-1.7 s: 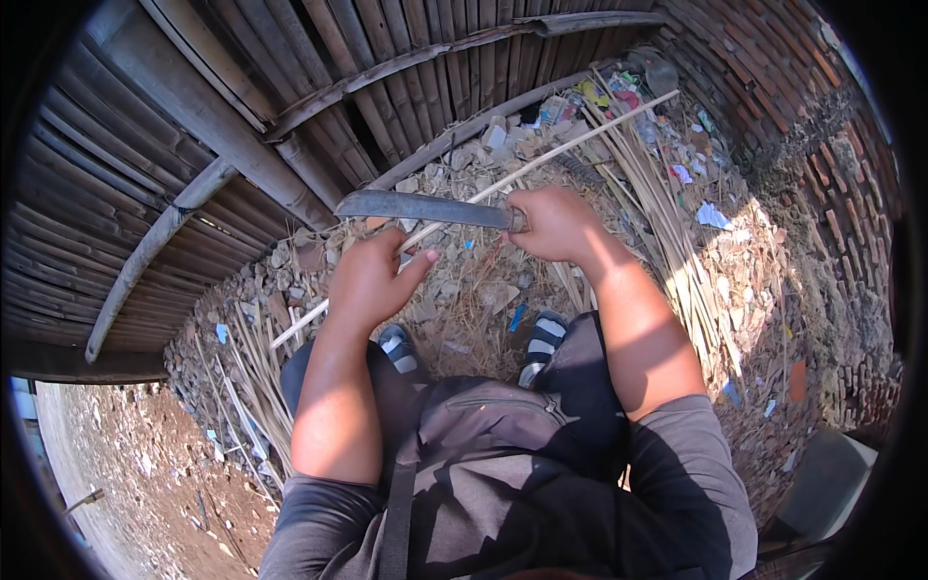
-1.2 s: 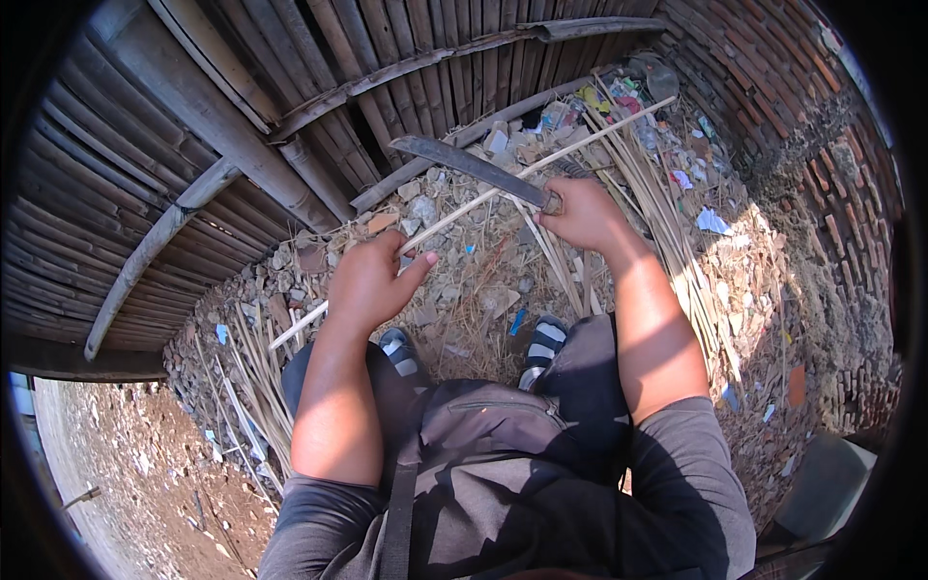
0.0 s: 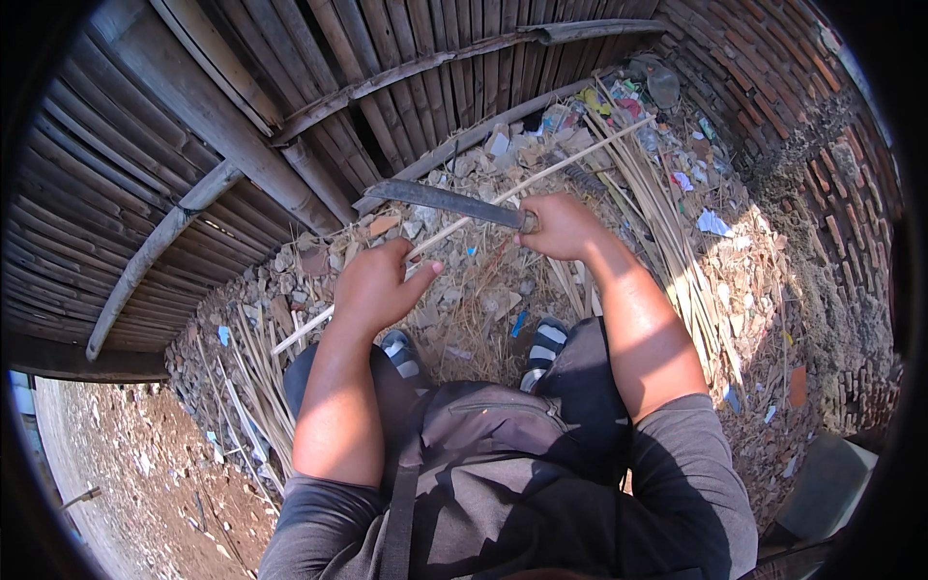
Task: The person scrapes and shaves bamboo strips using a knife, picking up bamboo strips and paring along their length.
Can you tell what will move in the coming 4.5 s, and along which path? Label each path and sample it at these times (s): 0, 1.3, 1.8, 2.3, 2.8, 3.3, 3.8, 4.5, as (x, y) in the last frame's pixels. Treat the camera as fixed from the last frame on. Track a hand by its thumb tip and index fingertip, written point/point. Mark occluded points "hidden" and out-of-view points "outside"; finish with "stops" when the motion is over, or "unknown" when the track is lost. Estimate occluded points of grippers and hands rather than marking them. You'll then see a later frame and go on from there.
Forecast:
long steel knife: (467, 206) (462, 218) (456, 227) (455, 231) (455, 236) (455, 244) (451, 255) (475, 193)
thin bamboo strip: (464, 220) (459, 235) (459, 244) (455, 251) (454, 256) (453, 264) (455, 271) (464, 207)
left hand: (440, 267)/(404, 268) (442, 275)/(409, 270) (443, 280)/(411, 270) (446, 283)/(413, 272) (449, 286)/(416, 277) (452, 292)/(420, 275) (454, 296)/(421, 278) (424, 262)/(393, 262)
right hand: (519, 242)/(524, 221) (514, 252)/(516, 229) (505, 259)/(510, 236) (506, 261)/(510, 239) (508, 265)/(511, 242) (507, 270)/(510, 247) (503, 279)/(508, 254) (527, 231)/(538, 210)

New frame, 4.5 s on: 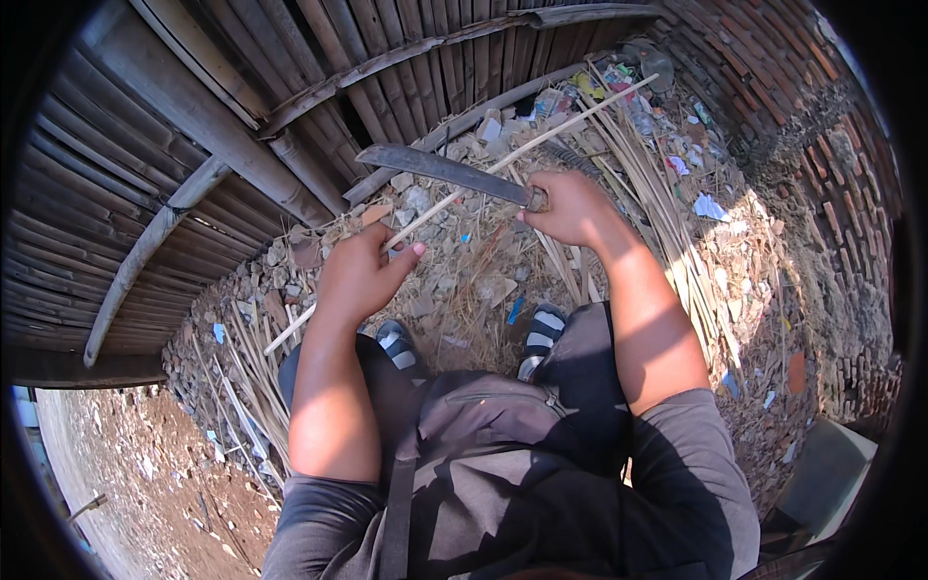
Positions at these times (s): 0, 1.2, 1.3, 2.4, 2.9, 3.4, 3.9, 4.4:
long steel knife: (470, 178) (598, 113) (599, 115) (651, 290) (656, 253) (644, 272) (651, 324) (666, 285)
wide pale bamboo strip: hidden hidden hidden hidden hidden hidden (662, 276) (649, 218)
left hand: (418, 251)/(387, 251) (339, 528)/(334, 527) (343, 529)/(338, 528) (302, 463)/(302, 462) (294, 465)/(292, 464) (297, 464)/(296, 462) (267, 404)/(265, 395) (512, 176)/(548, 114)
right hand: (524, 217)/(535, 195) (569, 147)/(581, 151) (569, 146)/(582, 151) (647, 325)/(653, 320) (662, 294)/(664, 288) (656, 314)/(660, 304) (667, 358)/(673, 349) (710, 318)/(711, 303)

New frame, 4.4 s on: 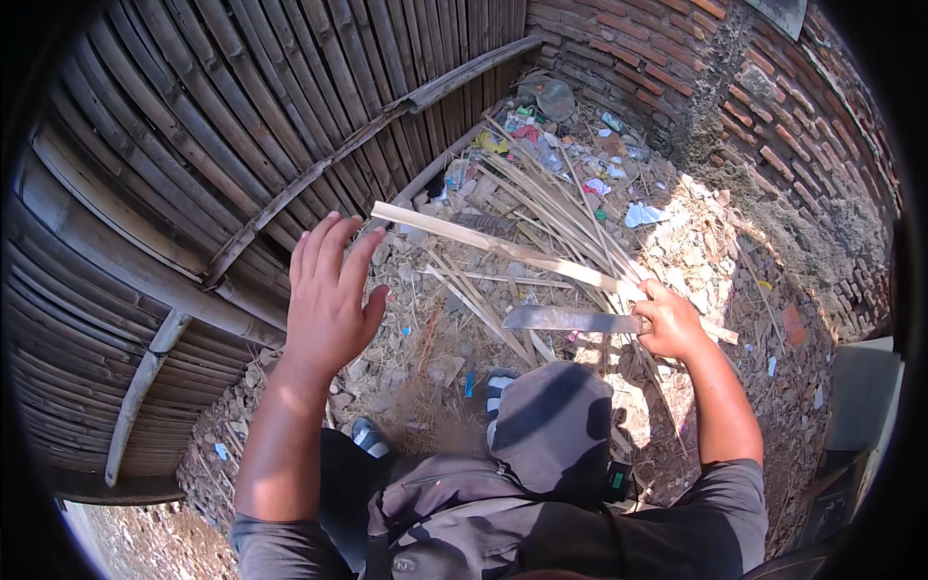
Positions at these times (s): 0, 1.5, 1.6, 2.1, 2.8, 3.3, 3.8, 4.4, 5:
long steel knife: (589, 320) (342, 308) (383, 228) (347, 322) (385, 217) (338, 329) (349, 273) (367, 235) (380, 216)
wide pale bamboo strip: (551, 264) (379, 244) (371, 246) (400, 242) (368, 233) (383, 228) (367, 220) (373, 219) (364, 217)
left hand: (373, 295)/(373, 237) (302, 357)/(285, 367) (297, 360)/(279, 368) (323, 352)/(300, 353) (311, 354)/(292, 364) (319, 353)/(303, 353) (312, 353)/(298, 362) (316, 352)/(301, 360) (302, 352)/(289, 363)
right hand: (646, 334)/(642, 319) (395, 317)/(404, 294) (410, 288)/(422, 270) (400, 342)/(402, 315) (414, 280)/(429, 261) (392, 346)/(391, 315) (394, 316)/(405, 285) (417, 285)/(419, 259) (425, 265)/(435, 248)

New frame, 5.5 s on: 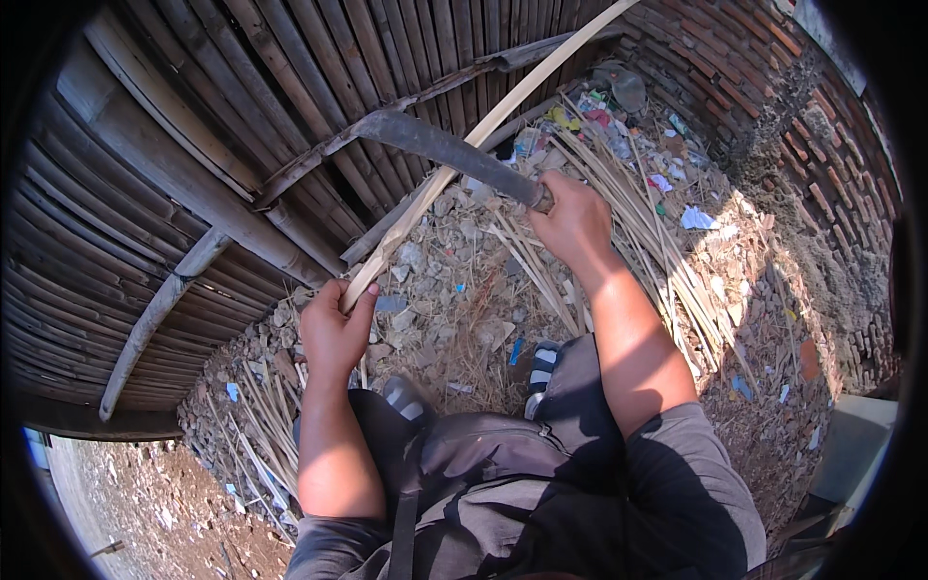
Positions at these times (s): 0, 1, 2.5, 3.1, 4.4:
long steel knife: (471, 161) (423, 255) (486, 162) (476, 172) (451, 203)
wide pale bamboo strip: (477, 136) (489, 147) (469, 165) (476, 162) (487, 179)
left hand: (373, 288)/(354, 299) (389, 289)/(369, 297) (369, 288)/(342, 297) (372, 286)/(343, 297) (396, 305)/(368, 311)
right hand: (534, 206)/(541, 187) (498, 260)/(499, 237) (514, 234)/(522, 213) (501, 241)/(509, 227) (499, 254)/(504, 231)

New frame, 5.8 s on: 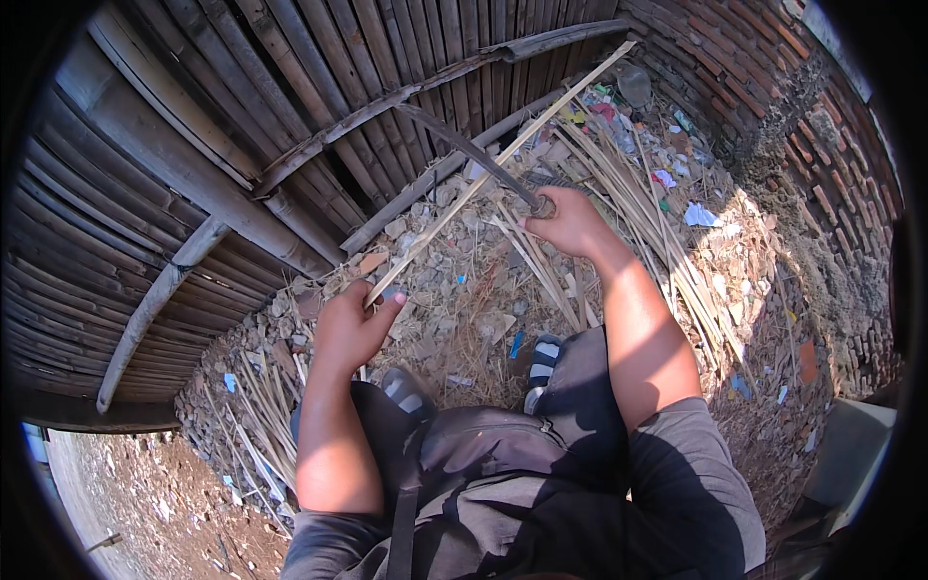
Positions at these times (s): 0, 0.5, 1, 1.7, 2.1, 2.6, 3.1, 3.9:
long steel knife: (486, 162) (423, 255) (442, 201) (455, 207) (450, 216) (477, 181) (466, 195) (464, 202)
wide pale bamboo strip: (490, 171) (499, 186) (484, 178) (478, 202) (482, 201) (471, 191) (473, 196) (473, 207)
left hand: (402, 299)/(374, 304) (409, 302)/(380, 307) (404, 299)/(372, 302) (395, 301)/(363, 310) (392, 296)/(362, 304) (379, 294)/(350, 301) stops
right hand: (517, 229)/(524, 209) (487, 273)/(484, 247) (492, 248)/(496, 225) (504, 251)/(510, 220) (499, 255)/(506, 226) (513, 234)/(523, 206) (509, 240)/(519, 219) (506, 246)/(516, 220)

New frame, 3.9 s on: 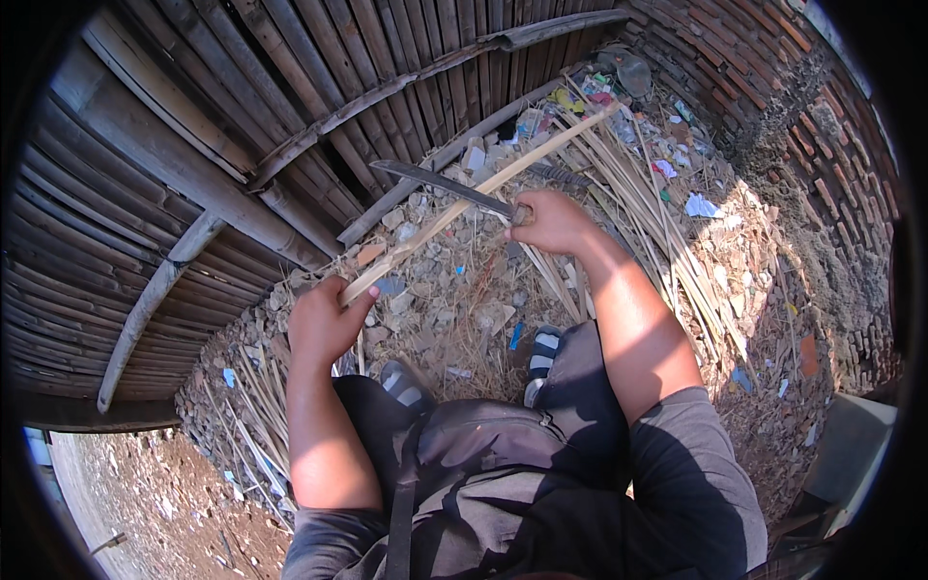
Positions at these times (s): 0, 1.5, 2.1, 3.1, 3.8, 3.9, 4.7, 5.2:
long steel knife: (464, 191) (463, 198) (461, 199) (470, 152) (422, 227) (425, 223) (529, 114) (482, 139)
wide pale bamboo strip: (473, 196) (464, 212) (459, 210) (470, 157) (498, 184) (499, 188) (480, 150) (476, 155)
left hand: (375, 290)/(345, 299) (375, 294)/(344, 306) (373, 290)/(344, 306) (376, 280)/(346, 287) (404, 290)/(371, 295) (396, 293)/(363, 296) (394, 284)/(361, 292) (390, 287)/(358, 292)
right hand: (507, 235)/(517, 209) (508, 238)/(516, 213) (507, 239)/(514, 213) (513, 214)/(519, 191) (487, 246)/(490, 223) (490, 249)/(492, 226) (527, 195)/(533, 183) (510, 213)/(517, 193)

